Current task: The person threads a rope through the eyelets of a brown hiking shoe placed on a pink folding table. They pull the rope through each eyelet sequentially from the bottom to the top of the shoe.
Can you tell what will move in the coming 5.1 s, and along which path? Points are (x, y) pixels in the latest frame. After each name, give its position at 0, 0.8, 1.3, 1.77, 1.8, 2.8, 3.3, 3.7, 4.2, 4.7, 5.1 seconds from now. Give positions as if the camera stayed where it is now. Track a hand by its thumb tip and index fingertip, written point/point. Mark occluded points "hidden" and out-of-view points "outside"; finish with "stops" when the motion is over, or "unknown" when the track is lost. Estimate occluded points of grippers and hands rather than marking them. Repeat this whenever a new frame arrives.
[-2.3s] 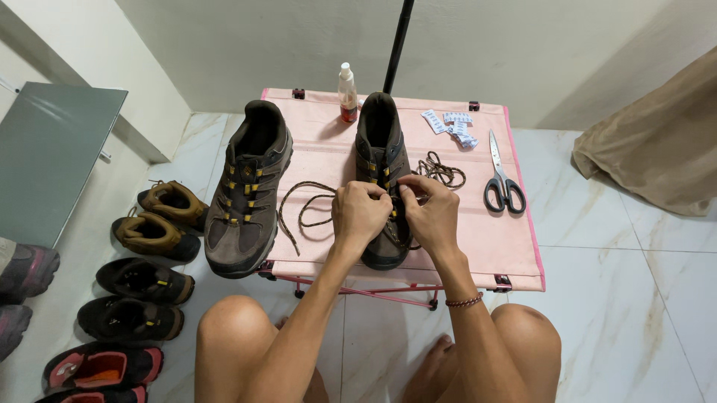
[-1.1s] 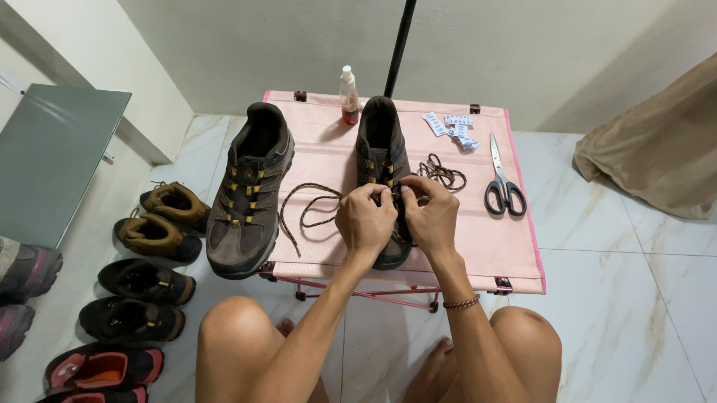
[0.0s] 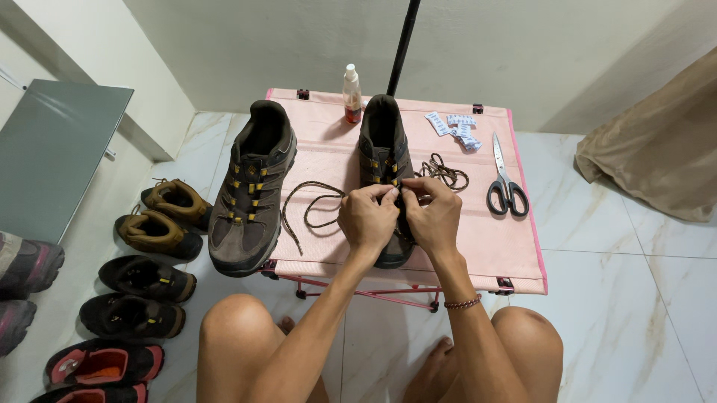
brown patterned shoelace: (324, 197) (322, 198) (324, 197) (323, 196) (324, 196) (323, 196) (323, 197) (324, 196) (385, 185) (365, 193) (390, 188)
left hand: (393, 193)/(393, 190) (392, 188)/(392, 184) (406, 199)/(408, 176) (394, 189)/(397, 183) (394, 189)/(398, 184) (393, 195)/(400, 184) (389, 192)/(401, 185) (393, 187)/(401, 184) (354, 137)/(357, 137) (326, 150)/(322, 132) (387, 173)/(386, 173)
right hand: (405, 189)/(403, 182) (397, 190)/(395, 188) (412, 178)/(406, 178) (407, 190)/(407, 182) (408, 191)/(409, 181) (409, 184)/(421, 193) (398, 199)/(411, 191) (405, 189)/(412, 187) (396, 195)/(404, 187) (406, 199)/(407, 190) (411, 190)/(413, 178)

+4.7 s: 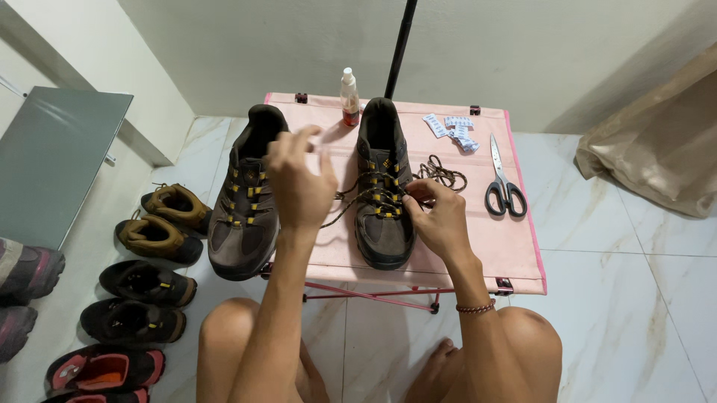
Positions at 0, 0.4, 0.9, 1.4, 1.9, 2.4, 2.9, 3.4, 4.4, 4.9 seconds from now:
brown patterned shoelace: (364, 194) (389, 189) (372, 189) (384, 187) (379, 186) (376, 188) (367, 191) (374, 192) (364, 192) (369, 197)
left hand: (325, 152)/(321, 134) (386, 174)/(385, 174) (332, 153)/(330, 128) (381, 164)/(381, 166) (361, 162)/(358, 166) (365, 172)/(360, 178) (332, 140)/(331, 146) (376, 161)/(369, 166) (227, 122)/(215, 110) (324, 146)/(339, 162)
right hand: (405, 200)/(406, 190) (410, 191)/(412, 179) (397, 197)/(404, 184) (399, 189)/(406, 184) (399, 191)/(398, 172) (393, 188)/(387, 174) (391, 189)/(393, 176) (389, 194)/(384, 189) (414, 222)/(411, 219) (411, 216)/(410, 197)

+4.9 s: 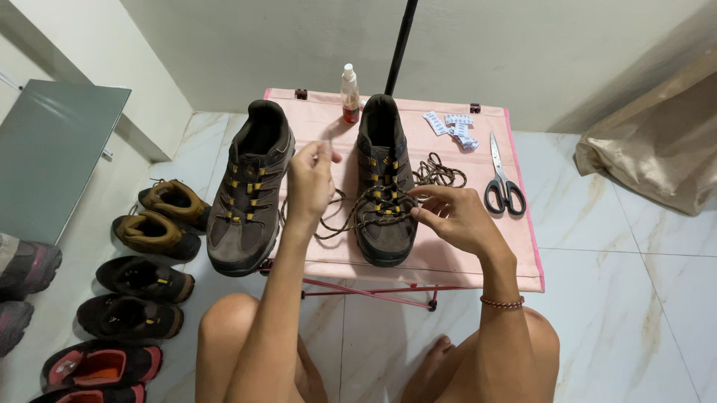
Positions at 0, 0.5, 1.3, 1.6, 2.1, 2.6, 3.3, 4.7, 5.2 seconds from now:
brown patterned shoelace: (370, 196) (383, 196) (384, 196) (384, 196) (383, 196) (386, 196) (391, 185) (385, 186) (393, 184)
left hand: (325, 144)/(340, 160) (369, 179)/(370, 182) (372, 176)/(372, 185) (370, 173)/(373, 180) (371, 166)/(369, 170) (377, 165)/(370, 155) (372, 174)/(368, 175) (365, 174)/(363, 164) (375, 179)/(370, 163)
right hand: (412, 215)/(410, 196) (394, 170)/(392, 165) (376, 157)/(376, 159) (379, 157)/(378, 161) (378, 160)/(377, 162) (379, 156)/(378, 159) (446, 131)/(441, 133) (403, 152)/(401, 149) (461, 152)/(464, 146)

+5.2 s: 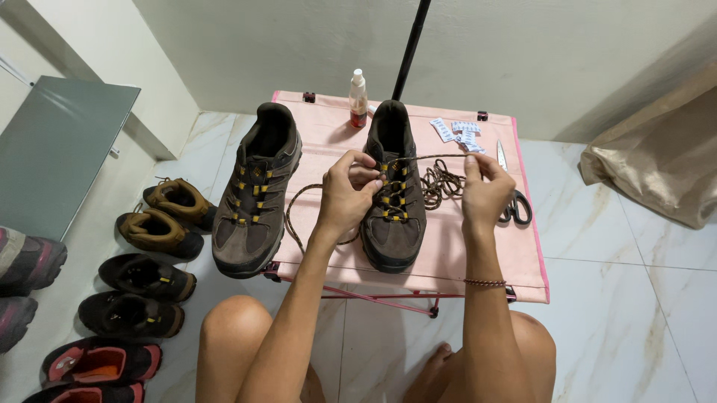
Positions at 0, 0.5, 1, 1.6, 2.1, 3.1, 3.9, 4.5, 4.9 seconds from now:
left hand: (379, 183)/(375, 167) (382, 182)/(372, 162) (384, 185)/(382, 172) (372, 193)/(369, 194) (383, 183)/(385, 168) (320, 130)/(308, 127) (285, 133)/(286, 116) (361, 179)/(364, 186) (387, 195)/(393, 193)
right hand: (467, 158)/(469, 153) (397, 166)/(395, 165) (441, 151)/(433, 153) (438, 165)/(437, 163) (379, 206)/(378, 199) (453, 173)/(443, 185) (452, 182)/(453, 192) (444, 186)/(449, 160) (405, 206)/(397, 198)

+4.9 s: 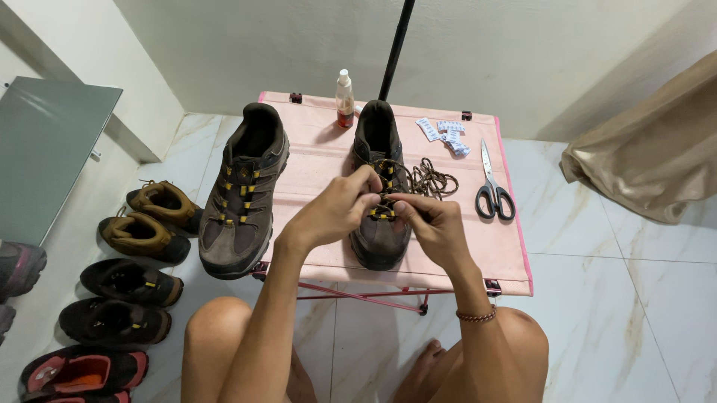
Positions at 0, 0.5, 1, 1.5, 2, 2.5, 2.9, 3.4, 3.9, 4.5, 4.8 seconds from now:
brown patterned shoelace: (388, 195) (386, 192) (391, 193) (406, 196) (397, 183) (395, 180) (396, 179) (397, 179) (396, 181) (394, 178) (393, 175)
left hand: (377, 194)/(383, 191) (375, 191)/(384, 196) (380, 204)/(392, 197) (362, 185)/(363, 186) (368, 188)/(374, 180) stops
right hand: (395, 204)/(387, 196) (394, 202)/(389, 194) (387, 210)/(386, 201) (439, 183)/(438, 181) (381, 198)/(382, 197) (380, 194)/(382, 194) (379, 190)/(379, 191) (374, 188)/(376, 191) (369, 205)/(374, 192) (371, 193)/(376, 193) (375, 183)/(379, 184)

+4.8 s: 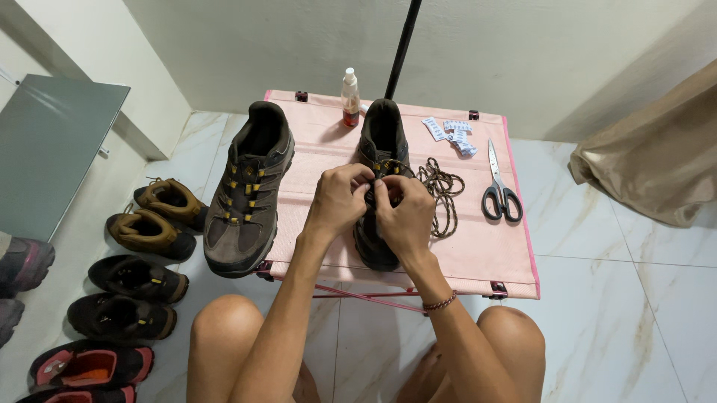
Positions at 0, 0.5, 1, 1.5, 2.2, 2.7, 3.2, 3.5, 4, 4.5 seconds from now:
brown patterned shoelace: (397, 174) (390, 183) (413, 189) (384, 181) (404, 187) (399, 176) (401, 181) (387, 179) (389, 180) (392, 182)
right hand: (378, 182)/(382, 182) (398, 158)/(399, 157) (515, 161)/(523, 165) (390, 180)/(388, 174) (425, 171)/(423, 158) (425, 159)/(421, 158) (430, 167)/(427, 154) (394, 179)/(392, 174) (401, 171)/(399, 170) (406, 175)/(407, 173)

